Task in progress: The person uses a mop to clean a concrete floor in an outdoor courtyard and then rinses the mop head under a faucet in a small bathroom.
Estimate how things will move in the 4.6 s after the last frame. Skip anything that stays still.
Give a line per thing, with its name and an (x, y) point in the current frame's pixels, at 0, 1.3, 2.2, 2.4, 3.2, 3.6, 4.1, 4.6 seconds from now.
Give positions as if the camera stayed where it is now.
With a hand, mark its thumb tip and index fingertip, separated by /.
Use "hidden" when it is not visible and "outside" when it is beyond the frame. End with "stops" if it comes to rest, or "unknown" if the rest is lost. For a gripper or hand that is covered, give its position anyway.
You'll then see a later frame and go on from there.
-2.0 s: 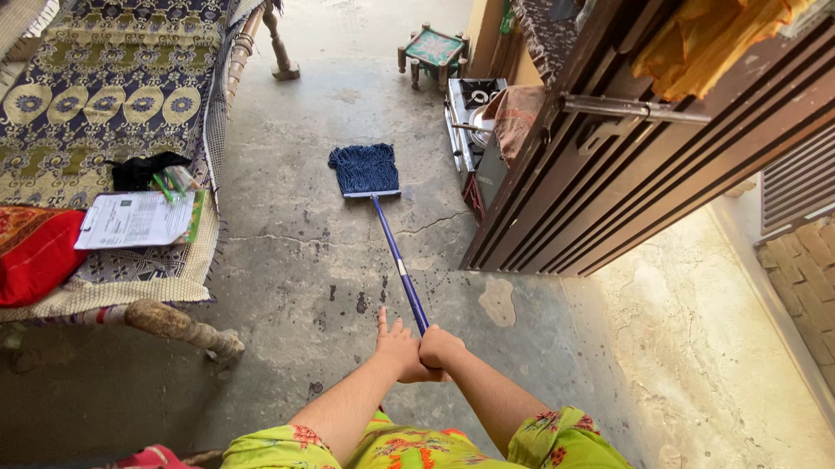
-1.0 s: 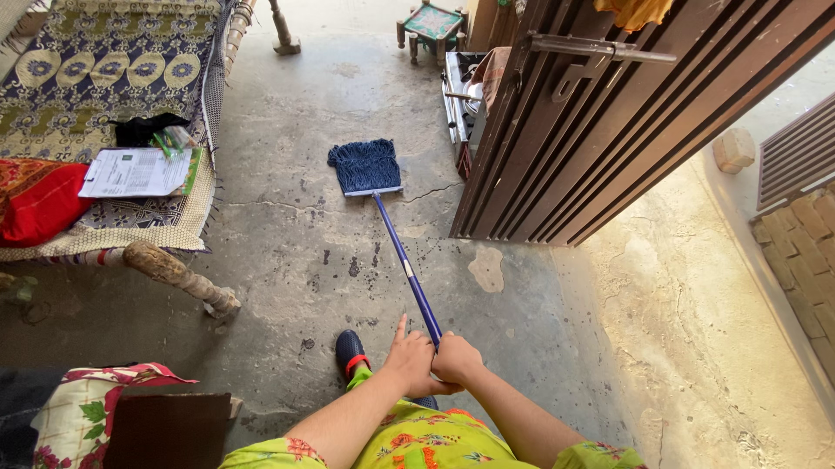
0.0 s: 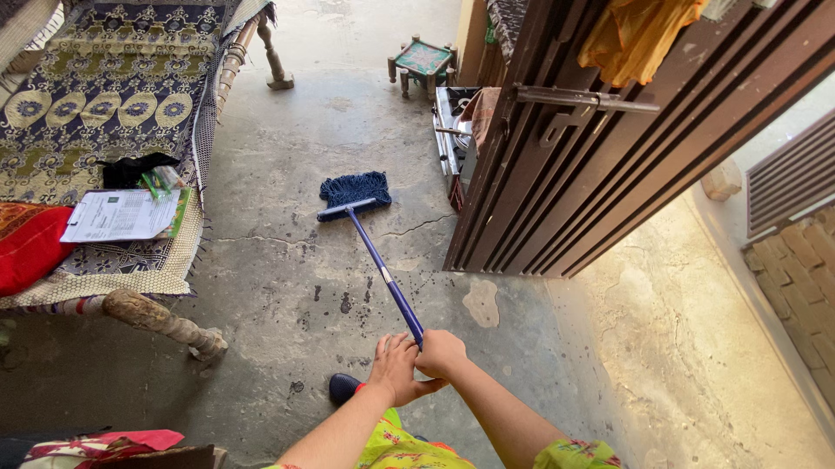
blue string mop with long handle: (367, 241) (379, 230) (381, 201) (376, 188) (365, 143) (365, 126) (370, 121) (364, 118)
left hand: (443, 387)/(418, 351) (463, 367)/(443, 330) (483, 298)/(444, 268) (467, 285)/(430, 257) (422, 219)/(400, 203) (417, 196)/(401, 187) (417, 195)/(393, 179) (421, 200)/(396, 181)
right hand: (423, 357)/(426, 349) (444, 345)/(447, 328) (451, 289)/(455, 282) (442, 282)/(444, 270) (406, 227)/(412, 215) (403, 212)/(408, 203) (403, 201)/(409, 195) (407, 204)/(410, 195)

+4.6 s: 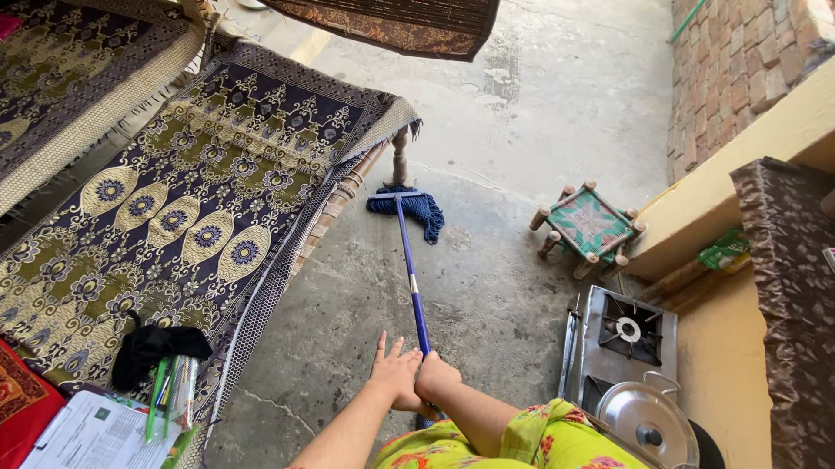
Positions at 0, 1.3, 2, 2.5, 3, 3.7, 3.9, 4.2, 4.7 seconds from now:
blue string mop with long handle: (406, 240) (400, 260) (403, 280) (406, 284) (415, 291) (415, 308) (410, 315) (397, 320) (406, 315)
left hand: (432, 423)/(417, 351) (439, 448)/(423, 377) outside/(426, 405) outside/(431, 417) outside/(433, 422) outside/(429, 447) outside/(433, 453) outside/(430, 451) outside/(422, 437)
right hand: (420, 385)/(432, 366) (415, 388)/(436, 381) (424, 417)/(436, 395) (424, 431)/(429, 412) (426, 434)/(430, 417) (431, 444)/(432, 426) (431, 459)/(436, 430) outside/(447, 436) outside/(460, 450)

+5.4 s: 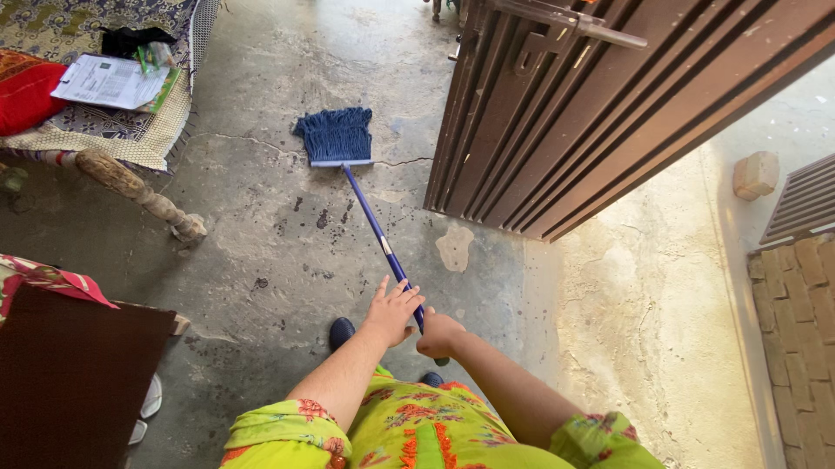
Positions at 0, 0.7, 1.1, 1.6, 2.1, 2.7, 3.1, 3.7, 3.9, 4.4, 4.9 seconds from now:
blue string mop with long handle: (365, 206) (359, 211) (345, 191) (336, 204) (327, 194) (331, 180) (334, 171) (304, 165) (292, 154) (257, 121) (249, 97)
left hand: (411, 333)/(421, 295) (424, 288)/(433, 278) (404, 263)/(415, 250) (372, 306)/(386, 267) (365, 303)/(380, 261) (351, 287)/(362, 255) (357, 278)/(362, 244) (321, 242)/(311, 203) (305, 231)/(296, 193) (257, 200)/(252, 163) (240, 169)/(241, 136)
right hand: (425, 344)/(433, 321) (455, 327)/(457, 309) (436, 303)/(442, 291) (407, 323)/(414, 303) (404, 318)/(406, 296) (402, 288)/(405, 273) (402, 292)/(405, 273) (360, 278)/(369, 260) (346, 263)/(355, 245) (308, 208)/(318, 200) (296, 180)/(307, 173)

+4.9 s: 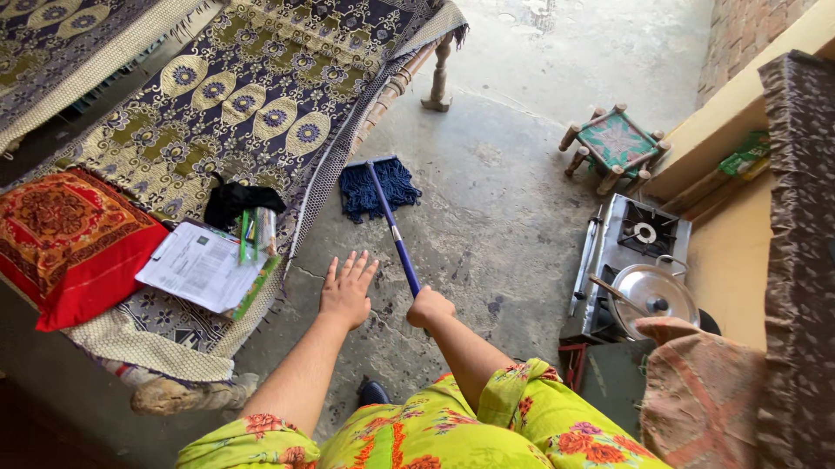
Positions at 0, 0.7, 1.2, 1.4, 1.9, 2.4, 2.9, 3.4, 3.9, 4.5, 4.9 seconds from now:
blue string mop with long handle: (385, 203) (405, 161) (397, 154) (394, 156) (393, 154) (380, 164) (382, 170) (389, 209) (395, 254) (415, 303) (434, 312)
left hand: (366, 299)/(374, 260) (377, 241)/(381, 205) (375, 215)/(374, 183) (370, 213)/(366, 180) (363, 221)/(363, 188) (349, 243)/(354, 208) (346, 272)/(352, 233) (367, 312)/(377, 272) (376, 358)/(392, 319) (397, 418)/(409, 371) (397, 450)/(405, 399)
right hand: (417, 310)/(427, 297) (433, 249)/(440, 240) (429, 223)/(435, 216) (433, 228)/(437, 223) (431, 235)/(433, 235) (428, 266)/(431, 263) (424, 292)/(428, 289) (442, 348)/(445, 344) (448, 415)/(455, 404) (466, 464)/(470, 454) outside/(475, 464)

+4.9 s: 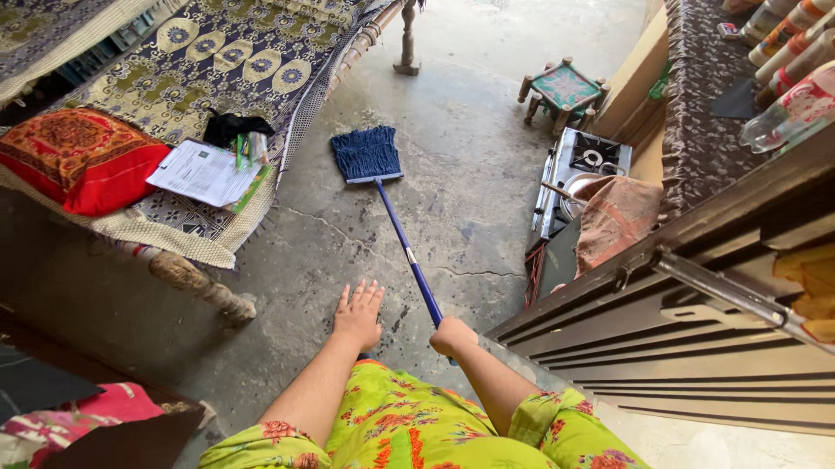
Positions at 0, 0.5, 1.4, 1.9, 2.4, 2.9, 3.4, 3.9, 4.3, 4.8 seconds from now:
blue string mop with long handle: (394, 219) (395, 225) (365, 267) (368, 261) (372, 261) (376, 236) (359, 209) (349, 193) (356, 170) (376, 138)
left hand: (377, 326)/(380, 288) (374, 352)/(376, 310) (378, 402)/(392, 357) (363, 407)/(399, 376) (366, 406)/(397, 371) (383, 419)/(377, 342) (342, 368)/(338, 314) (319, 322)/(319, 276) (328, 288)/(325, 247) (349, 230)/(335, 198)
right hand: (442, 339)/(445, 337) (440, 344)/(442, 343) (399, 425)/(409, 421) (385, 401)/(388, 403) (377, 393)/(380, 393) (365, 359)/(369, 363) (332, 326)/(335, 333) (321, 285)/(323, 296) (325, 261)/(328, 271) (345, 218)/(344, 224)

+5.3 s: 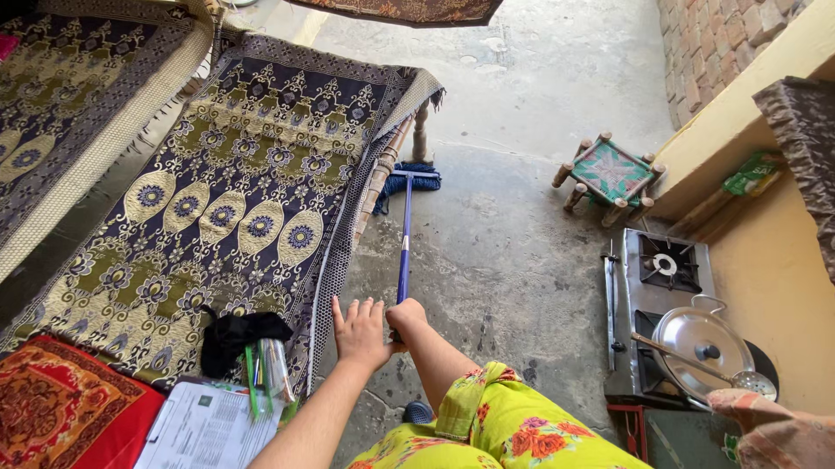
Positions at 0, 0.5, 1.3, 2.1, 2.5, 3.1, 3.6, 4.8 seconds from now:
blue string mop with long handle: (407, 212) (408, 212) (424, 238) (394, 328) (404, 353) (422, 427) outside outside
left hand: (406, 344)/(378, 299) (404, 365)/(375, 308) (404, 403)/(386, 369) outside outside outside outside outside
right hand: (392, 315)/(392, 320) (383, 326)/(395, 333) (438, 367)/(437, 371) outside outside outside outside outside

